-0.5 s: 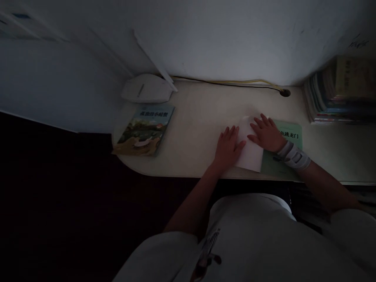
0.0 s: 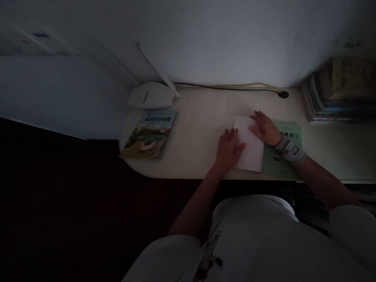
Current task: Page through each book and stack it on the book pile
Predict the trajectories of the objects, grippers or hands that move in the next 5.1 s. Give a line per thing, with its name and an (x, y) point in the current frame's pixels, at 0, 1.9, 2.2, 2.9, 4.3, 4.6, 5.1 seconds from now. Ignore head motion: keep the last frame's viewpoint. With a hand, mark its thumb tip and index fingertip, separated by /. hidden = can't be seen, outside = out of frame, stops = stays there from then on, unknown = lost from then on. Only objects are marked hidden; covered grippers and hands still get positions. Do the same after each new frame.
green picture book: (271, 147) (279, 148) (283, 152) (267, 145) (269, 145) (271, 145) (272, 145)
left hand: (243, 143)/(237, 130) (284, 131)/(285, 118) (299, 154)/(296, 134) (247, 135)/(241, 127) (242, 120)/(241, 117) (243, 122)/(245, 120) (246, 123)/(243, 129)
right hand: (249, 129)/(250, 118) (311, 103)/(288, 97) unknown

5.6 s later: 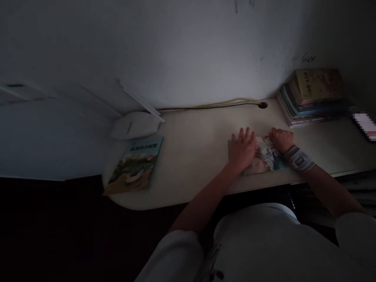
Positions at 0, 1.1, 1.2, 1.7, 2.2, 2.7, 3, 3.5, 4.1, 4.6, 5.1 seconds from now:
green picture book: (258, 154) (254, 155) (253, 154) (252, 153) (254, 154) (259, 153) (263, 140) (269, 138) (316, 86) (307, 90) (316, 85)
left hand: (253, 145)/(252, 134) (234, 144)/(229, 141) (232, 143)/(227, 144) (233, 139)/(231, 144) (241, 141)/(237, 140) (234, 135)/(233, 135) (226, 133)/(232, 137) (243, 133)/(248, 134) (303, 95)/(304, 82) (297, 98)/(295, 87) (273, 110)/(272, 100)
right hand: (271, 133)/(273, 134) (272, 146)/(275, 136) (272, 145)/(275, 137) (272, 145)/(275, 137) (273, 141)/(279, 132) (276, 133)/(274, 134) (290, 124)/(288, 123) (294, 122)/(292, 126) (339, 66)/(339, 70) unknown

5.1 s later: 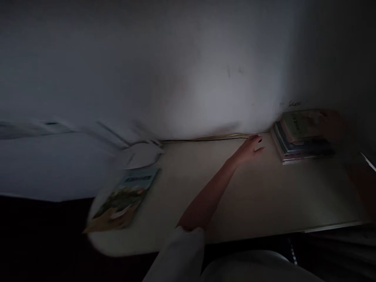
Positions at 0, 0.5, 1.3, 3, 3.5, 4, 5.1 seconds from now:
blue picture book: (125, 201) (125, 201) (125, 201) hidden hidden (201, 163) (241, 188)
clear plastic book cover: hidden (235, 184) (244, 193) (248, 187) (265, 184) stops
left hand: (265, 149)/(264, 138) (218, 194)/(217, 183) (248, 218)/(250, 202) unknown
right hand: (318, 118)/(318, 115) (249, 192)/(246, 186) (242, 221)/(242, 197) (272, 220)/(271, 203) (238, 222)/(235, 204) (231, 222)/(227, 209) (271, 202)/(271, 189)

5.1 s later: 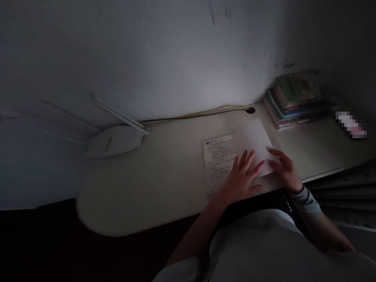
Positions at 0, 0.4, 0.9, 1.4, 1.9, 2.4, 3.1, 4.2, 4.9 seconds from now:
blue picture book: (238, 158) (229, 157) (229, 159) (232, 162) (233, 161) stops
clear plastic book cover: (261, 149) (263, 145) (263, 147) (264, 148) (264, 148) (265, 149) (264, 150) (253, 156) (254, 153)
left hand: (260, 183)/(261, 162) (247, 172)/(256, 161) (251, 172)/(258, 163) (254, 178)/(261, 168) (254, 161)/(254, 150) (252, 135)/(246, 134) (252, 136)/(252, 132) (201, 147)/(198, 143) (199, 151)/(200, 145)

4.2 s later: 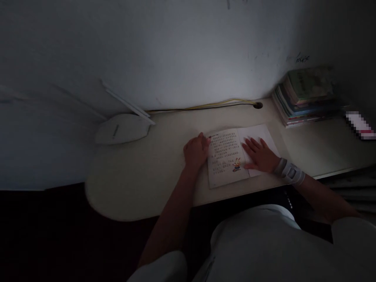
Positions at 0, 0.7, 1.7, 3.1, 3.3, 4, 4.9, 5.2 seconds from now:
blue picture book: (242, 155) (242, 153) (249, 149) (256, 144) (251, 148) (250, 149) (262, 148) (257, 148)
clear plastic book cover: (258, 151) (260, 148) (260, 148) (260, 148) (260, 148) (242, 150) stops
left hand: (207, 140)/(204, 135) (205, 144)/(205, 137) (235, 148)/(230, 137) (256, 131)/(260, 131) (276, 158)/(272, 145) (218, 147)/(219, 140) (228, 150)/(218, 140) (231, 151)/(219, 139)

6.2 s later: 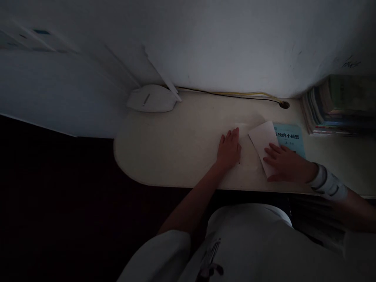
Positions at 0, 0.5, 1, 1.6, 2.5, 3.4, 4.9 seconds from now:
left hand: (237, 144)/(238, 129) (235, 143)/(236, 127) (246, 147)/(245, 134) (249, 149)/(244, 136) (249, 149)/(243, 134) (249, 144)/(242, 132) (243, 126)/(243, 126)
right hand: (267, 179)/(264, 160) (262, 171)/(265, 160) (250, 180)/(245, 160) (250, 170)/(249, 153) unknown

